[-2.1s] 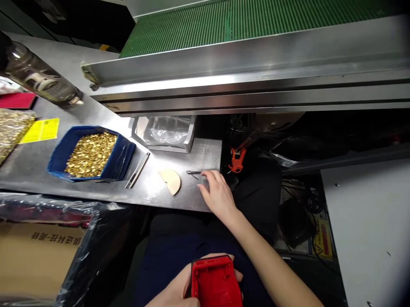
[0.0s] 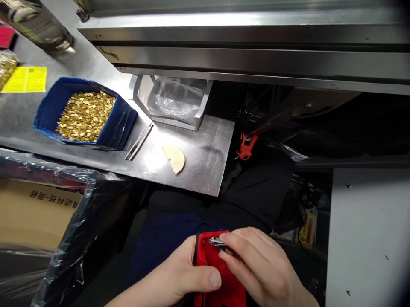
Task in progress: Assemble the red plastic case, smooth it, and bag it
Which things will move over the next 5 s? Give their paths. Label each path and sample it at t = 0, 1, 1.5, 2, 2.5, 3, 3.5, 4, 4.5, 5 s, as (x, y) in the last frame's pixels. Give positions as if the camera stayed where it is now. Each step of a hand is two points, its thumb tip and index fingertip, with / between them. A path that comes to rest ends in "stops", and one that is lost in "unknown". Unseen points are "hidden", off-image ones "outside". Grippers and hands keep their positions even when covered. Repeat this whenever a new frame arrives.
red and black plastic case: (217, 269) (217, 263) (214, 252) (214, 260) (202, 259) (200, 258) (212, 236) (212, 252) (209, 252) (207, 232)
small metal nail clippers: (218, 244) (240, 220) (216, 249) (220, 246) (217, 161) (203, 151) stops
left hand: (226, 285)/(240, 251) (222, 281)/(232, 257) (227, 306)/(228, 242) (222, 292)/(229, 235) (204, 277)/(207, 212) (202, 295)/(197, 209) (205, 203)/(214, 197) (205, 205)/(216, 215) (203, 206)/(213, 208) (201, 208)/(210, 199)
right hand: (230, 258)/(221, 246) (249, 230)/(244, 221) (222, 259)/(215, 249) (226, 254)/(221, 251) (214, 163)/(217, 160) (226, 186)/(223, 186) (214, 266)/(210, 262) (220, 287)/(212, 283) (216, 283)/(210, 281) (211, 257)/(210, 262)

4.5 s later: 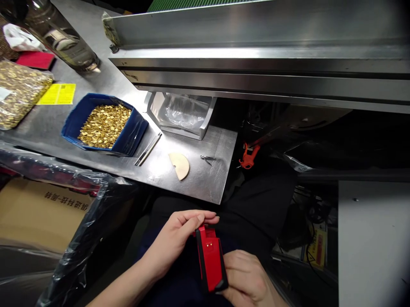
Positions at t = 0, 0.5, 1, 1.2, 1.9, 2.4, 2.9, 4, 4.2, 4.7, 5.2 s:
red and black plastic case: (211, 258) (209, 238) (212, 244) (210, 248) (206, 231) (207, 234) (207, 230) (214, 236) (211, 241) (168, 236) (166, 243)
cream half-round buffing pad: (180, 165) (180, 165) (180, 165) (180, 165) (180, 165) (180, 165) (180, 165) (180, 165) (180, 165) (180, 165) (185, 195)
left hand: (205, 212)/(215, 214) (204, 214)/(213, 205) (213, 239)/(223, 232) (206, 223)/(221, 229) (200, 207)/(213, 210) (202, 213)/(216, 207) (200, 201)/(214, 202) (206, 215)/(216, 203) (193, 210)/(202, 193) (156, 204)/(178, 200) (163, 212)/(182, 208)
right hand: (217, 291)/(210, 288) (212, 263)/(211, 270) (211, 254)/(209, 267) (209, 254)/(207, 264) (202, 259)/(204, 250) (207, 239)/(205, 249) (205, 236)/(205, 239) (227, 228)/(213, 238) (228, 232)/(211, 236) (198, 187)/(196, 192) (183, 200)/(184, 201)

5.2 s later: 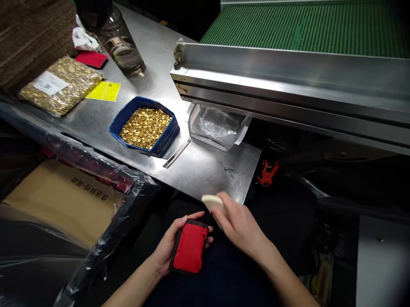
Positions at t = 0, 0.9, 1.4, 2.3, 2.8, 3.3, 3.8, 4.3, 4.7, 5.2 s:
cream half-round buffing pad: (213, 203) (200, 241) (197, 250) (206, 248) (200, 243) (203, 252) (207, 246) (203, 232) (198, 245) (205, 203)
left hand: (190, 216)/(203, 214) (195, 214)/(206, 218) (196, 214)/(205, 221) (198, 212)/(207, 219) (197, 210)/(207, 220) (199, 211)/(209, 219) (200, 210)/(208, 218) (200, 210)/(207, 217) (200, 211)/(208, 219) (191, 209)/(203, 218)
right hand: (214, 209)/(213, 210) (205, 251)/(210, 252) (207, 257)/(211, 258) (209, 253)/(212, 254) (207, 248)/(211, 250) (211, 253)/(214, 253) (210, 249)/(213, 250) (207, 241)/(210, 244) (204, 248)/(208, 248) (201, 206)/(206, 207)

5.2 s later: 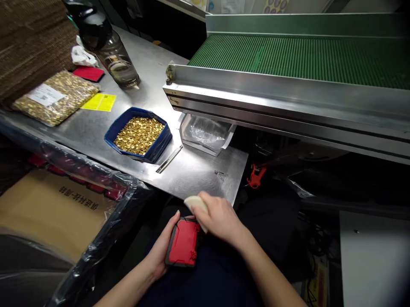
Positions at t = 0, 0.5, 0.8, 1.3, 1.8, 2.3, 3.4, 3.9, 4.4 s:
red and black plastic case: (183, 244) (180, 242) (174, 242) (183, 244) (193, 248) (190, 245) (199, 233) (218, 220) (217, 196)
cream half-round buffing pad: (195, 206) (196, 182) stops
orange air blow gun: (256, 176) (256, 176) (251, 181) (229, 254) (249, 279) (257, 258) (250, 175) (252, 172) (252, 172)
left hand: (182, 213)/(194, 221) (174, 221)/(186, 216) (167, 221)/(180, 215) (180, 227)/(190, 216) (206, 268)/(205, 224) (194, 268)/(199, 213) (201, 210)/(208, 206) (217, 204)/(216, 194) (214, 147)/(211, 150)
right hand: (191, 207)/(196, 208) (261, 178)/(253, 170) (257, 182)/(250, 173) (245, 260)/(242, 250) (275, 283)/(272, 288) (275, 261)/(276, 265) (255, 175)/(250, 167) (229, 219)/(215, 221) (224, 202)/(230, 197)

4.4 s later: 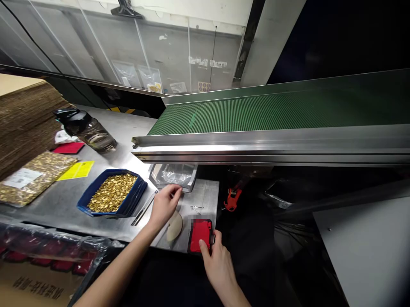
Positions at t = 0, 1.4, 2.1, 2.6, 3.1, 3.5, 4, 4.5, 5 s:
small clear plastic bag: hidden (182, 178) (183, 186) (213, 245) (217, 237) (214, 257) (213, 257) (197, 277) (182, 277)
left hand: (183, 189)/(183, 191) (181, 177)/(180, 179) (186, 176)/(184, 176) (184, 172)/(183, 169) (213, 254)/(209, 262) (211, 257)/(213, 249) (205, 262)/(200, 266) (191, 283)/(180, 291) (173, 266)/(164, 291)
right hand: (203, 240)/(211, 232) (199, 207)/(195, 211) (185, 197)/(184, 204) (218, 244)/(218, 245) (211, 242)/(218, 250) (213, 274)/(217, 263) (215, 265)/(215, 268) (206, 266)/(208, 271) (204, 246)/(202, 247)

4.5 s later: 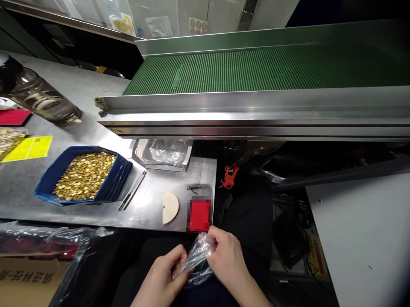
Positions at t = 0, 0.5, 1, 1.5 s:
red and black plastic case: (200, 215) (201, 215) (208, 242) (212, 242)
small clear plastic bag: (197, 258) (180, 259) (194, 225) (203, 223)
left hand: (191, 265)/(180, 273) (170, 251)/(162, 273) (191, 223)/(186, 243) (195, 232)/(191, 246)
right hand: (206, 248)/(209, 252) (203, 228)/(199, 227) (223, 256)/(220, 255) (222, 257)/(219, 256)

